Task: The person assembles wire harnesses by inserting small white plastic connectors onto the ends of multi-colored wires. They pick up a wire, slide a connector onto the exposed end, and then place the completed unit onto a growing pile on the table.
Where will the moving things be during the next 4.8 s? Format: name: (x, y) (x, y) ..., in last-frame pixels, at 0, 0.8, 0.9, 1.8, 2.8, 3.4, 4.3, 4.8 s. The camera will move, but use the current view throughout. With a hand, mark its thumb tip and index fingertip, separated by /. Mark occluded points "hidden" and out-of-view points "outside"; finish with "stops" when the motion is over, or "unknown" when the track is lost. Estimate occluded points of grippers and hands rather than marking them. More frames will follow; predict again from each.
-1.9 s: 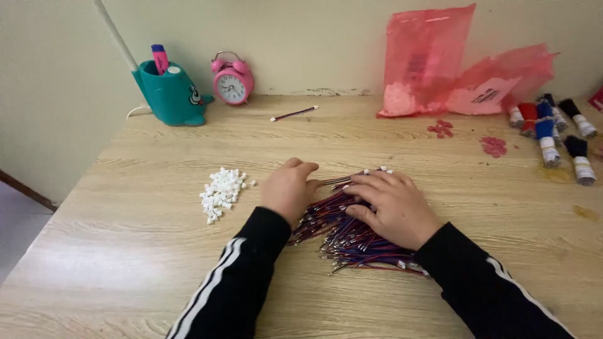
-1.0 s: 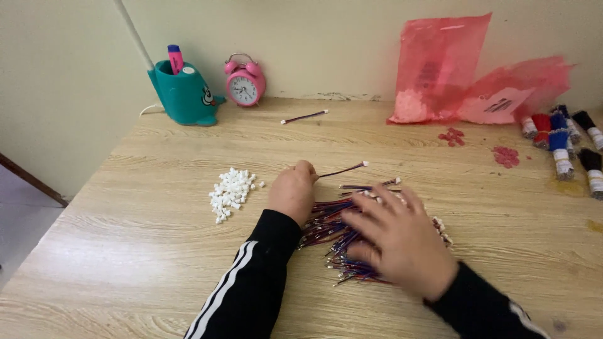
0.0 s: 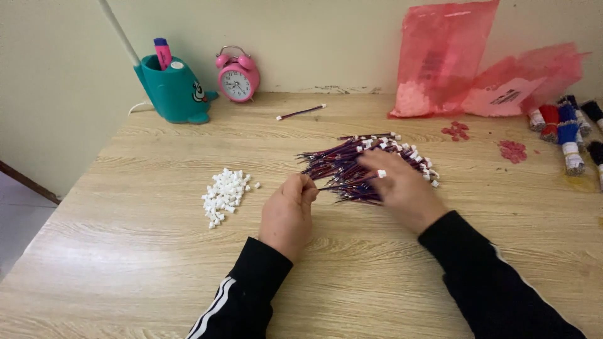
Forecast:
red, blue and black wire harness: (339, 186) (375, 246) (370, 241) (377, 246) (366, 254) (377, 263) (401, 255) (397, 260)
pile of white plastic connectors: (225, 195) (225, 195) (225, 195) (225, 195) (241, 194) (287, 246) (278, 240) (278, 240)
left hand: (314, 190)/(310, 189) (371, 246)/(373, 243) (358, 239)/(363, 242) (372, 247)/(373, 249) (255, 193)/(259, 168) (301, 231)/(311, 218) (390, 259)/(389, 265) (391, 263)/(391, 272)
right hand: (372, 181)/(359, 160) (388, 235)/(370, 230) (395, 231)/(376, 222) (386, 235)/(379, 246) (398, 230)/(389, 242) (414, 236)/(403, 242) (415, 248)/(398, 254) (402, 258)/(395, 268)

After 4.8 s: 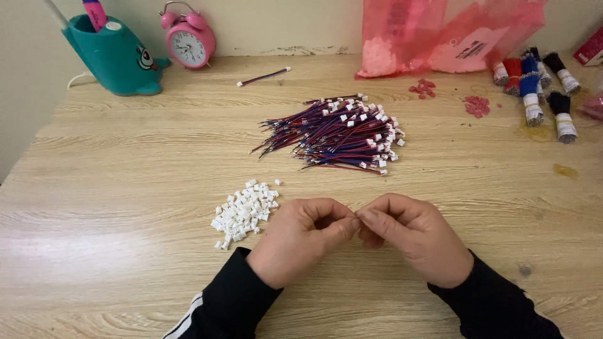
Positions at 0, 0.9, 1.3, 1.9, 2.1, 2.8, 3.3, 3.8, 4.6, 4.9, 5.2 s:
red, blue and black wire harness: (358, 218) (357, 215) (341, 215) (345, 206) (346, 206) (352, 210) (351, 203) (351, 205) (345, 208) (339, 199) (333, 195)
left hand: (355, 223)/(356, 232) (326, 215)/(325, 222) (336, 215)/(332, 224) (336, 211)/(334, 212) (336, 209)/(334, 213) (341, 210)/(339, 213) (339, 204)/(338, 188) (339, 205)/(340, 210) (339, 206)/(339, 215) (329, 196)/(331, 205) (322, 193)/(324, 201)
right hand: (366, 217)/(361, 228) (386, 203)/(385, 177) (346, 218)/(340, 221) (356, 209)/(355, 215) (356, 210)/(353, 214) (361, 209)/(349, 198) (357, 207)/(353, 208) (356, 208)/(354, 210) (349, 213)/(344, 216) (344, 204)/(339, 209) (336, 203)/(328, 194)

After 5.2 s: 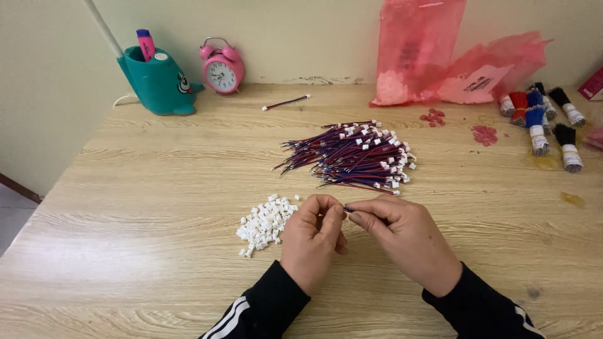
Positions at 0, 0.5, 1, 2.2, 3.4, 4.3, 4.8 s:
red, blue and black wire harness: (350, 210) (356, 213) (355, 215) (362, 215) (355, 219) (360, 229) (354, 236)
small white plastic connector: (297, 197) (297, 197) (297, 197) (297, 197) (297, 197) (326, 220) (344, 234)
left hand: (340, 208)/(341, 215) (348, 211)/(348, 219) (349, 213)/(350, 221) (354, 222)/(358, 216) (291, 188)/(291, 186) (337, 225)/(335, 222) (337, 232)/(345, 225)
right hand: (352, 217)/(345, 209) (360, 218)/(353, 215) (361, 216)/(360, 225) (368, 217)/(368, 228) (361, 222)/(361, 230) (367, 231)/(366, 240) (360, 238)/(363, 246)

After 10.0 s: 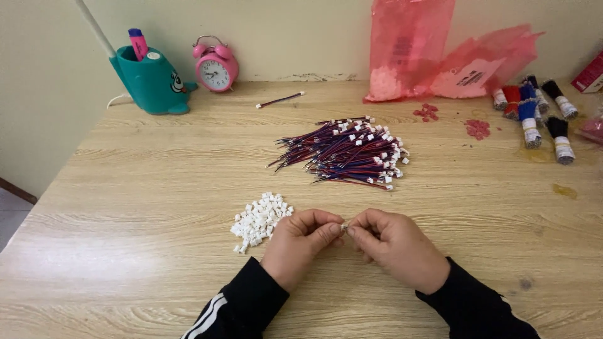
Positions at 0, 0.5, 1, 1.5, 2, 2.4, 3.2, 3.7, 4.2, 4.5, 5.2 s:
red, blue and black wire harness: (347, 229) (345, 230) (347, 231) (349, 229) (359, 221) (358, 225) (363, 227) (348, 222) (340, 217) (355, 220) (351, 225)
small white plastic connector: (343, 227) (342, 228) (342, 229) (345, 230) (330, 215) (333, 218) (340, 222) (336, 221) (329, 216) (326, 216) (330, 219)
left hand: (339, 227)/(341, 224) (338, 229)/(341, 226) (339, 228)/(341, 226) (341, 230)/(344, 231) (325, 213)/(326, 211) (327, 214)/(327, 214) (333, 224)/(334, 220) (332, 222)/(333, 218) (323, 213)/(322, 214) (322, 211)/(320, 214) (326, 215)/(324, 215)
right hand: (351, 231)/(351, 239) (349, 233)/(348, 240) (350, 234)/(351, 240) (351, 233)/(352, 241) (348, 226)/(350, 212) (346, 230)/(348, 212) (347, 231)/(349, 235) (346, 229)/(350, 234) (339, 233)/(343, 219) (358, 222)/(352, 215) (347, 241)/(348, 230)

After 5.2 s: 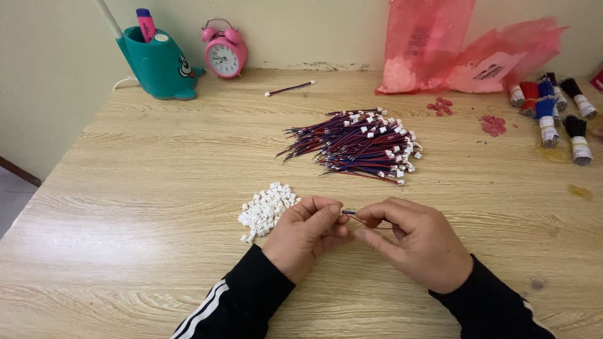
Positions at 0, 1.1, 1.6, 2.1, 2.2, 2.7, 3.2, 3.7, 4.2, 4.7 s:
red, blue and black wire harness: (363, 218) (363, 212) (363, 212) (364, 214) (364, 214) (364, 212) (367, 211) (356, 210) (359, 214) (374, 225)
small white plastic connector: (341, 212) (348, 219) (348, 218) (348, 220) (348, 220) (349, 220) (349, 220) (331, 211) (325, 212) (337, 224)
left hand: (337, 208)/(335, 208) (344, 220)/(344, 216) (344, 220)/(345, 215) (343, 221)/(345, 215) (343, 221)/(344, 216) (345, 221)/(347, 217) (347, 222)/(347, 219) (330, 211)/(330, 208) (322, 214)/(328, 207) (331, 223)/(329, 204)
right hand: (360, 235)/(361, 223) (361, 222)/(365, 227) (361, 225)/(361, 225) (361, 227)/(363, 227) (361, 227)/(363, 227) (363, 220)/(367, 220) (357, 220)/(361, 224) (373, 218)/(368, 207) (385, 226)/(378, 218) (412, 221)/(402, 221)

